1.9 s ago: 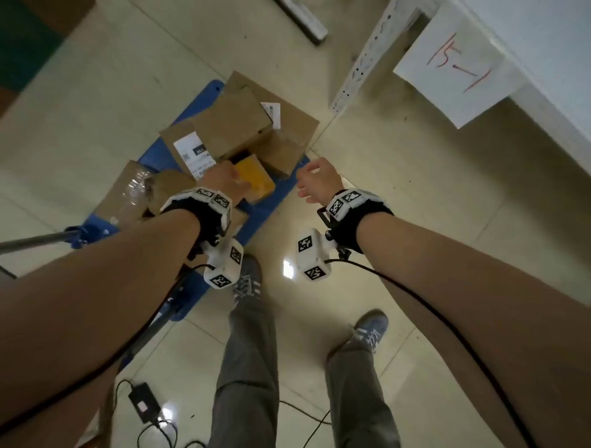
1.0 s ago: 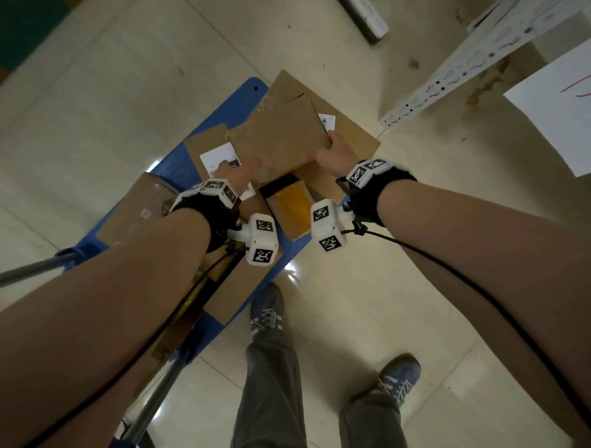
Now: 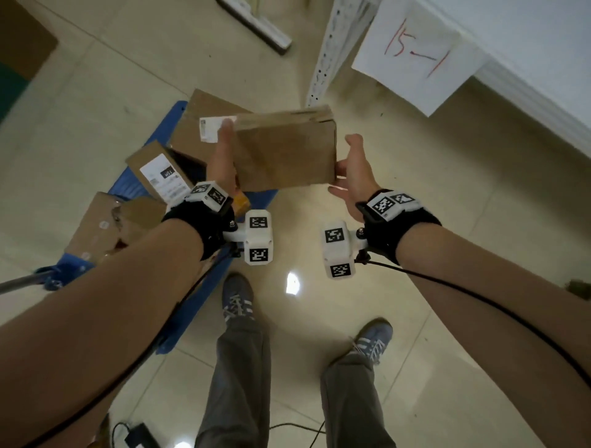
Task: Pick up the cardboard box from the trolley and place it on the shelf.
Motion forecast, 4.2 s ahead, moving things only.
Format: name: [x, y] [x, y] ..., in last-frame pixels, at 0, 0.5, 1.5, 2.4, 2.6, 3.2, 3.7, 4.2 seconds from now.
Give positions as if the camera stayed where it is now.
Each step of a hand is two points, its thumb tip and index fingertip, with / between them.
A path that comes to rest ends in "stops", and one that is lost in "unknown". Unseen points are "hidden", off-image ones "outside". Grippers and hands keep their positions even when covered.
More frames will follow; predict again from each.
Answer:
cardboard box labeled 15-3-7782: [284, 149] [431, 214] [505, 279] [502, 289] [502, 286] [490, 306] [572, 308] hidden
left hand: [234, 120]/[254, 147] [400, 180]/[371, 184] [481, 247]/[433, 251] [462, 267]/[464, 288] [472, 273]/[456, 282] [448, 291]/[458, 302] [525, 276]/[532, 293] unknown
right hand: [345, 137]/[330, 159] [504, 211]/[456, 228] [518, 307]/[549, 279] [559, 300]/[516, 291] [564, 298]/[513, 284] [541, 298]/[517, 283] outside unknown

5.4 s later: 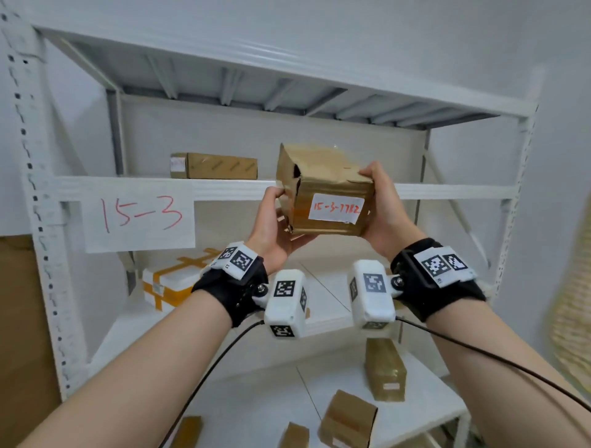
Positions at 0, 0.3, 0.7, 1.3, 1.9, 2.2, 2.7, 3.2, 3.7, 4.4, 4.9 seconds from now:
cardboard box labeled 15-3-7782: [325, 190] [338, 164] [341, 154] [324, 162] [312, 163] [308, 164] [311, 165] [311, 165] hidden hidden hidden
left hand: [289, 189]/[308, 203] [305, 161]/[309, 165] [326, 135]/[331, 147] [309, 139]/[304, 159] [305, 152]/[298, 162] [304, 158]/[294, 163] [300, 155]/[297, 155] [297, 178]/[298, 180] [224, 283]/[228, 286] outside outside
right hand: [358, 169]/[346, 186] [363, 147]/[357, 162] [357, 133]/[346, 150] [325, 161]/[327, 161] [318, 170]/[330, 170] [318, 174]/[319, 178] [318, 166]/[316, 170] [310, 184]/[307, 188] [235, 283]/[234, 289] outside outside

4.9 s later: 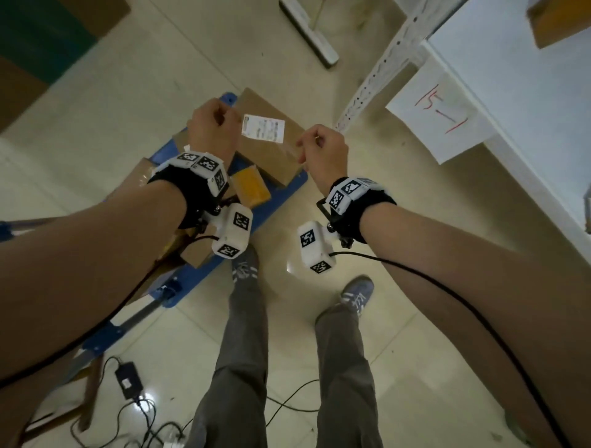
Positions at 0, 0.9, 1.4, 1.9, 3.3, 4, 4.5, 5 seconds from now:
flat cardboard box labeled 15-2: [197, 249] [197, 249] [176, 215] [203, 221] [406, 249] [446, 255] [445, 260] [465, 272]
right hand: [309, 138]/[299, 146] [239, 215]/[241, 221] [233, 215]/[241, 222] [248, 227]/[249, 245] [385, 239]/[376, 241] [372, 255]/[390, 222] [378, 267]/[395, 246] [385, 271]/[402, 250]

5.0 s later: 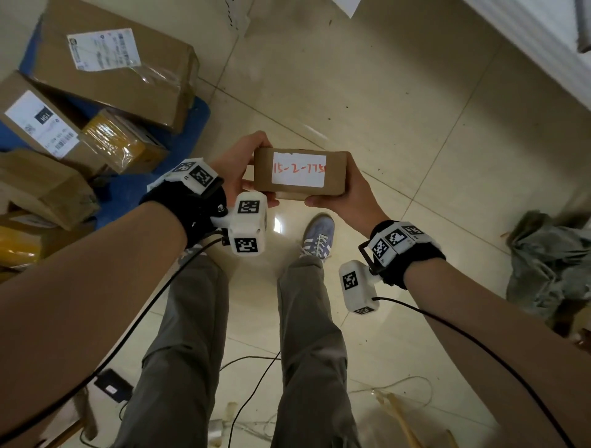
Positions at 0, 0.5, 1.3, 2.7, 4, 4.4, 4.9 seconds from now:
flat cardboard box labeled 15-2: [300, 173] [354, 86] hidden hidden hidden hidden hidden
left hand: [276, 152]/[276, 163] outside unknown
right hand: [306, 201]/[325, 166] [373, 138]/[433, 44] unknown

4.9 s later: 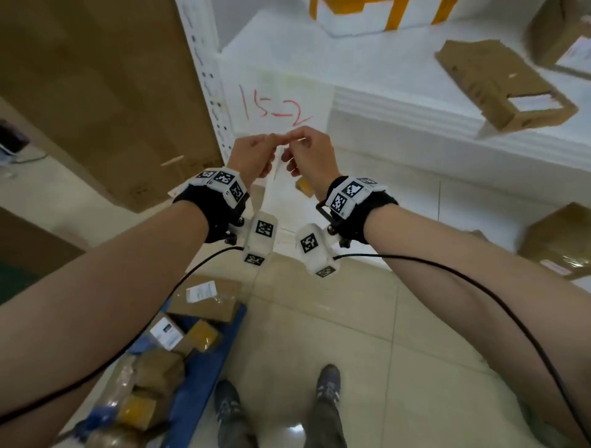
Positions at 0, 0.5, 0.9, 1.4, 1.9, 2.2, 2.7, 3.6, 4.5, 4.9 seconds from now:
small yellow-taped box labeled 15-1-7721: [203, 336] [203, 336] [203, 336] [203, 336] [199, 338] [200, 341] [207, 358] [257, 356] [261, 365] [263, 373]
left hand: [281, 140]/[278, 148] [194, 252]/[202, 260] [189, 302]/[193, 307] [181, 350]/[180, 353] [185, 357]/[188, 357] [190, 342]/[191, 346] [211, 353]/[192, 341] [242, 362]/[234, 354] [259, 336]/[264, 355] [267, 334]/[271, 352]
right hand: [297, 148]/[282, 145] [218, 250]/[206, 249] [210, 297]/[202, 301] [206, 338]/[205, 340] [201, 343]/[213, 330] [197, 341]/[206, 339] [207, 338]/[209, 348] [257, 356]/[275, 344] [271, 353]/[263, 371] [273, 351]/[261, 374]

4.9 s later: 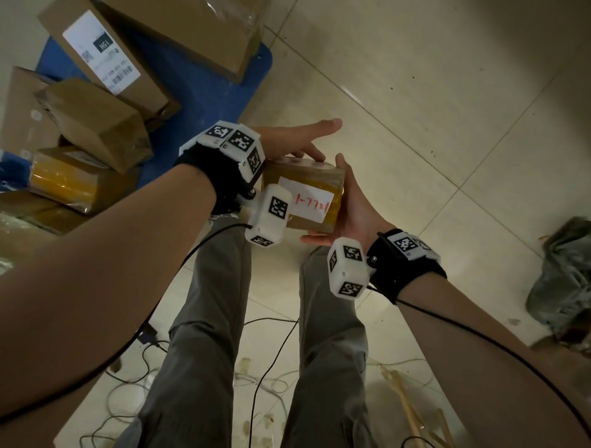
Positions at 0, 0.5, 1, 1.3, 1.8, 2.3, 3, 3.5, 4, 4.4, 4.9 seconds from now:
small yellow-taped box labeled 15-1-7721: [304, 194] [377, 153] outside outside outside outside hidden hidden hidden hidden hidden
worn brown cardboard box with clear tape: [95, 123] [95, 123] [95, 123] [95, 123] [95, 123] [95, 123] [95, 123] [95, 123] [96, 119] [92, 123] [78, 99]
left hand: [345, 121]/[330, 161] [361, 100]/[363, 119] outside outside outside outside [173, 42]/[194, 63] unknown
right hand: [338, 161]/[298, 194] [426, 123]/[373, 152] outside outside outside outside [258, 54]/[254, 58] [119, 85]/[122, 97] [99, 107]/[111, 110] [66, 91]/[65, 93] [72, 67]/[92, 82]

